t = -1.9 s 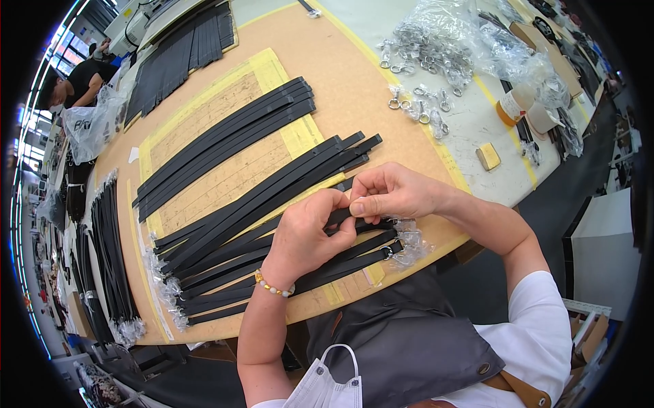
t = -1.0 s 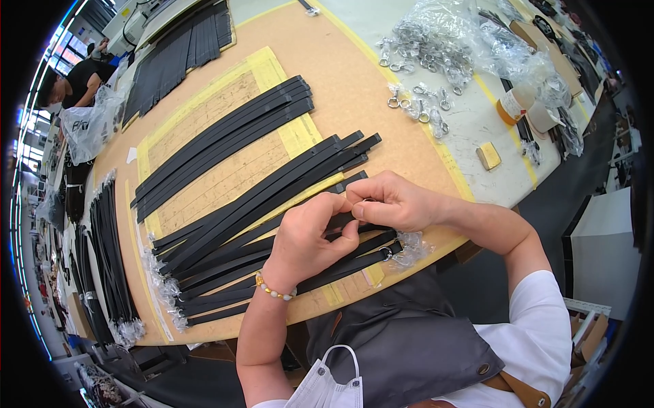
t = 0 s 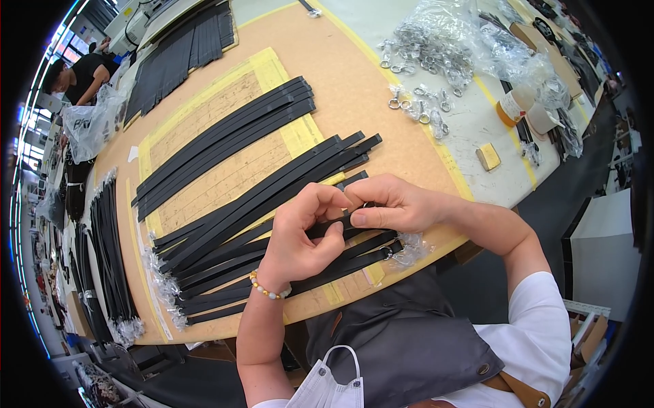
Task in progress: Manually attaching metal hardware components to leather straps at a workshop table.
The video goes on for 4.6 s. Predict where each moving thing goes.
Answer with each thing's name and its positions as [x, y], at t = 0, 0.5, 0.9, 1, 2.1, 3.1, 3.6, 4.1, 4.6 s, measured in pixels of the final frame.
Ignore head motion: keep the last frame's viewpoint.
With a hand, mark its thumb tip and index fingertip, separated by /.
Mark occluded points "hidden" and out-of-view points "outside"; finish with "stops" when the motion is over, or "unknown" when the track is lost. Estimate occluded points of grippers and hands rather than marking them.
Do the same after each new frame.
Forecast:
black leather strap: [257, 233] [257, 233] [263, 231] [263, 232] [247, 262] [242, 257] [251, 245] [263, 247] [261, 244]
silver snap hook: [365, 206] [390, 210] [393, 197] [393, 197] [393, 197] hidden hidden hidden hidden
silver snap hook: [394, 100] [394, 100] [394, 100] [395, 101] [368, 168] [372, 192] [365, 214] [365, 202] [363, 200]
left hand: [336, 225]/[340, 200] [330, 201]/[323, 191] [340, 200]/[333, 188] [342, 199]/[336, 186] [317, 186]/[311, 171] [337, 210]/[327, 192] [349, 219]/[342, 205] [361, 222]/[354, 206] [351, 224]/[342, 207]
right hand: [355, 223]/[360, 220] [371, 228]/[387, 215] [395, 99]/[386, 93] [399, 95]/[390, 87] [363, 164]/[353, 152] [375, 184]/[362, 177] [371, 199]/[355, 192] [357, 215]/[358, 214] [357, 212]/[361, 215]

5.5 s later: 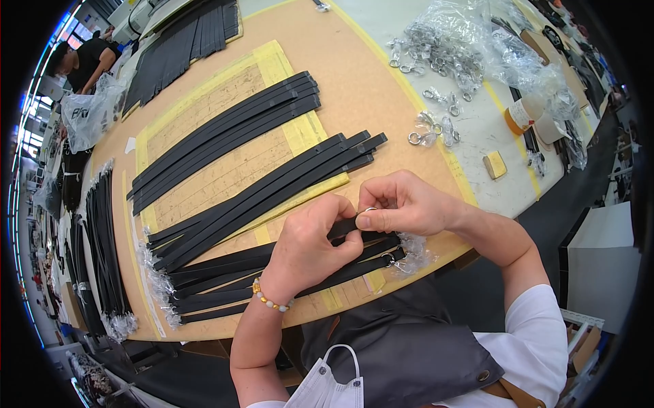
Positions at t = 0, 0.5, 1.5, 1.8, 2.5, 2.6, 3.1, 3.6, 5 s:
black leather strap: [262, 252] [259, 252] [253, 261] [248, 267] [256, 260] [259, 261] [254, 247] [258, 242] [254, 259]
black leather strap: [268, 199] [268, 199] [268, 199] [268, 199] [268, 199] [268, 199] [268, 199] [268, 199] [248, 233]
silver snap hook: [371, 210] [377, 211] [386, 224] [376, 224] [378, 225] [379, 222] [372, 208] [375, 211] [384, 200]
silver snap hook: [420, 139] [420, 139] [420, 139] [420, 139] [420, 139] [420, 139] [420, 139] [420, 139] [402, 151]
left hand: [355, 229]/[347, 216] [354, 233]/[351, 216] [348, 241]/[357, 221] [336, 239]/[342, 218] [365, 243]/[349, 253] [367, 244]/[352, 251] [345, 220]/[341, 209] [349, 229]/[342, 231] [331, 180]/[323, 159]
right hand: [360, 224]/[369, 223] [359, 223]/[364, 223] [360, 244]/[375, 245] [372, 241]/[369, 248] [372, 254]/[377, 241] [373, 252]/[377, 238] [371, 210]/[366, 199] [367, 233]/[370, 217] [403, 152]/[403, 143]

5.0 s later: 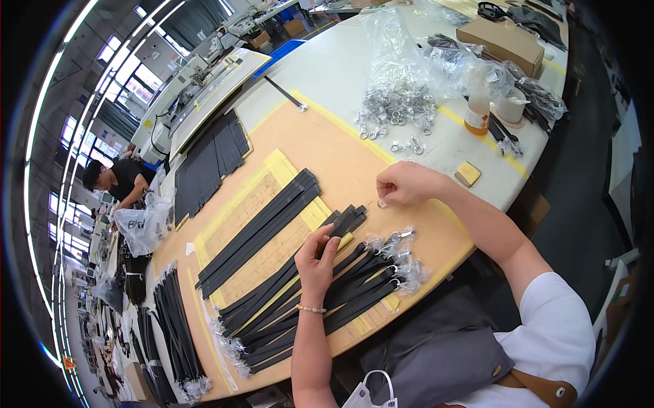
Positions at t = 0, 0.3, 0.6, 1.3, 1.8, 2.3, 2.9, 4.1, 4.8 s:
black leather strap: [286, 283] [284, 289] [285, 285] [288, 288] [291, 288] [292, 285] [290, 286] [299, 290] [300, 290]
silver snap hook: [384, 201] [360, 205] [353, 220] [355, 227] [354, 231] [353, 234] [346, 250] [363, 244] [368, 240]
left hand: [339, 239]/[330, 227] [335, 242]/[326, 230] [339, 245]/[332, 235] [342, 251]/[339, 241] [346, 255]/[338, 243] [347, 253]/[337, 243] [350, 259]/[339, 250] [362, 263]/[352, 254] [363, 262]/[353, 253]
right hand: [388, 201]/[387, 194] [367, 201]/[363, 198] [361, 213]/[357, 210] [360, 220]/[358, 216] [360, 225]/[353, 223] [360, 227]/[356, 224] [361, 236]/[350, 236] [358, 254]/[365, 256] [359, 255]/[367, 254]

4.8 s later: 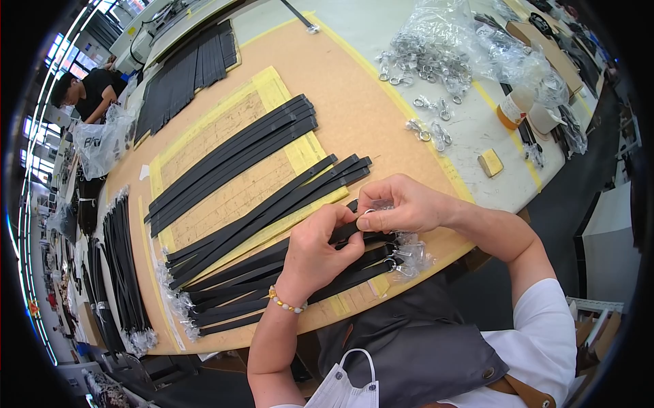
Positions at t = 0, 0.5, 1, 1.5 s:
right hand: [360, 224]/[366, 224] [363, 223]/[364, 224] [361, 226]/[364, 233] [364, 232]/[367, 238]

